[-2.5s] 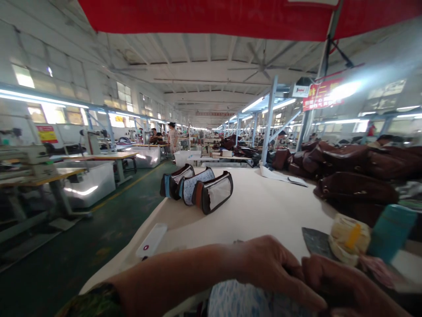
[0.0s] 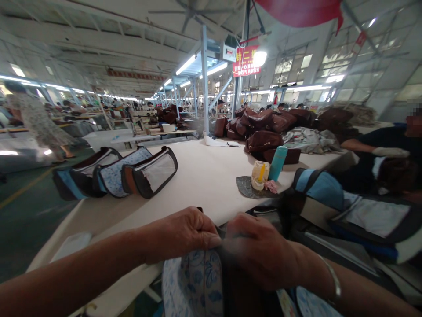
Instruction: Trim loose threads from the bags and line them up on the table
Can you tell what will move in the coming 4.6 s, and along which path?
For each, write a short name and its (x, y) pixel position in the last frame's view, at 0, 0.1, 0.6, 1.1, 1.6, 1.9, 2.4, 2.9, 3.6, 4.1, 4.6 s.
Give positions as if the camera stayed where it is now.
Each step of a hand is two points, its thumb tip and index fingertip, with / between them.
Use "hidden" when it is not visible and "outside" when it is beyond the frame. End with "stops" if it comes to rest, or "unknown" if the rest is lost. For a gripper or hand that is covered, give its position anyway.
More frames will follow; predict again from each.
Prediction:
brown and black bag with floral flap: (214, 280) (220, 279) (231, 270) (226, 260) (183, 284) (180, 305) (175, 303) (175, 303) (180, 300) (183, 299) (185, 303)
left hand: (225, 244)/(208, 255) (225, 246)/(210, 257) (229, 241)/(209, 250) (213, 215)/(197, 220) (180, 261)/(178, 265) (192, 286)/(180, 284) (182, 278)/(172, 283) (189, 280)/(176, 285) (179, 271)/(173, 283) (179, 270)/(185, 284) (196, 274)/(183, 294)
right hand: (240, 255)/(234, 260) (243, 238)/(236, 244) (237, 248)/(240, 249) (224, 222)/(232, 224) (210, 261)/(188, 251) (193, 282)/(194, 260) (189, 274)/(190, 251) (190, 271)/(190, 253) (195, 261)/(196, 258) (208, 259)/(200, 267) (212, 284)/(206, 288)

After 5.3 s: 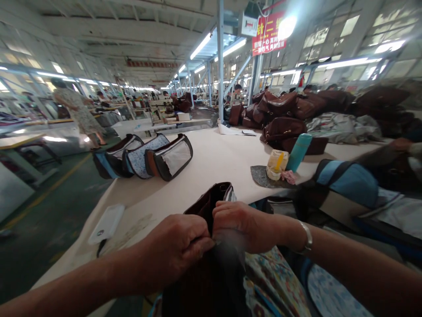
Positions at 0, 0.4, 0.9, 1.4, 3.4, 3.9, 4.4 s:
brown and black bag with floral flap: (206, 264) (209, 263) (237, 247) (321, 226) hidden hidden (285, 187)
brown and blue bag with white panel: (170, 158) (170, 158) (170, 158) (170, 158) (202, 193) (195, 242) (210, 231)
left hand: (212, 242)/(196, 252) (207, 226)/(193, 244) unknown
right hand: (218, 241)/(227, 245) (219, 229)/(233, 239) (236, 228)/(254, 229) (308, 172)/(336, 183) unknown

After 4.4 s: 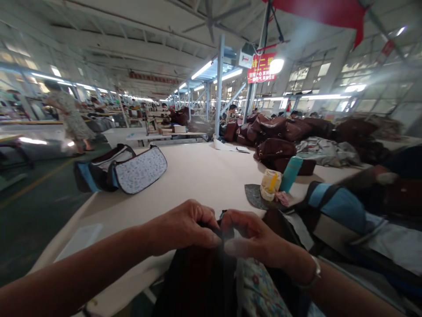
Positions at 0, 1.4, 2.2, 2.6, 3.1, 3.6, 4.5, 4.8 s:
brown and blue bag with white panel: (208, 275) (215, 265) (210, 273) (207, 277) (205, 276) (205, 276) (212, 285) (219, 286)
left hand: (219, 247)/(216, 246) (219, 236)/(217, 241) (218, 234)/(215, 242) (217, 237)/(215, 247) (216, 240)/(211, 248) (214, 244)/(202, 254) (220, 250)/(197, 257) (221, 258)/(205, 265)
right hand: (225, 251)/(227, 241) (226, 238)/(231, 237) (236, 244)/(227, 245) (231, 219)/(229, 222) (230, 238)/(222, 238) (218, 230)/(222, 240) (236, 261)/(230, 269) (240, 234)/(231, 247)

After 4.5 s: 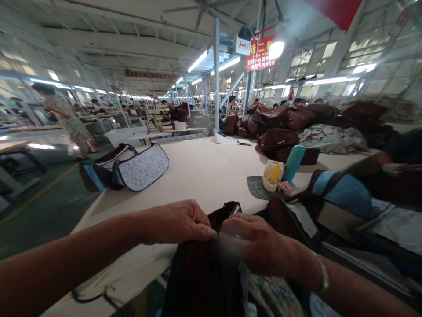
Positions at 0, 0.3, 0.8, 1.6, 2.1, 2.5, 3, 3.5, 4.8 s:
brown and blue bag with white panel: (208, 269) (212, 269) (220, 262) (233, 273) (238, 278) (236, 280) (235, 281) (233, 280) (237, 292)
left hand: (216, 238)/(195, 245) (217, 245)/(202, 252) (215, 214)/(219, 233) (239, 285)/(236, 276) (243, 283)/(242, 273) (232, 275)/(241, 273) (234, 277)/(237, 272) (230, 266)/(232, 270) (242, 277)/(224, 285)
right hand: (232, 247)/(227, 255) (236, 222)/(228, 235) (237, 235)/(250, 245) (256, 305)/(249, 272) (254, 300)/(264, 279) (249, 280)/(254, 279) (244, 287)/(251, 274) (243, 269)/(251, 274) (252, 285)/(265, 297)

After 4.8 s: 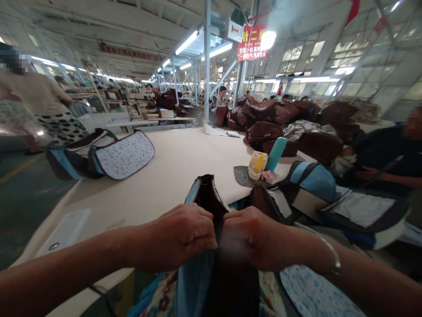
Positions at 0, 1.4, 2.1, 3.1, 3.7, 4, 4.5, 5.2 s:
brown and blue bag with white panel: (214, 255) (191, 218) (175, 210) (194, 244) (194, 246) (196, 247) (198, 247) (192, 251)
left hand: (219, 243)/(203, 252) (183, 219)/(181, 213) (203, 189)/(207, 179) (206, 237)/(205, 229) (201, 238)/(205, 238) (201, 238)/(205, 240) (206, 236)/(209, 242) (213, 219)/(205, 237)

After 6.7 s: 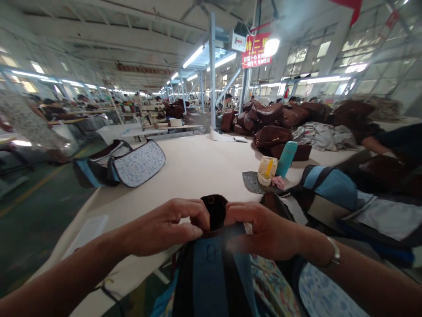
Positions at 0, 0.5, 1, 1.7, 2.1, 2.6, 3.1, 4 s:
brown and blue bag with white panel: (214, 264) (211, 270) (217, 267) (219, 269) (220, 266) (223, 266) (222, 269) (230, 267)
left hand: (204, 233)/(203, 241) (218, 252)/(215, 253) (222, 246)/(216, 251) (225, 242)/(213, 252) (212, 238)/(214, 242) (208, 233)/(213, 244) (214, 230)/(210, 244) (231, 239)/(215, 254)
right hand: (228, 254)/(227, 243) (228, 258)/(231, 245) (233, 253)/(233, 242) (230, 246)/(233, 241) (229, 238)/(229, 236) (227, 238)/(227, 234) (238, 244)/(231, 245) (235, 241)/(241, 247)

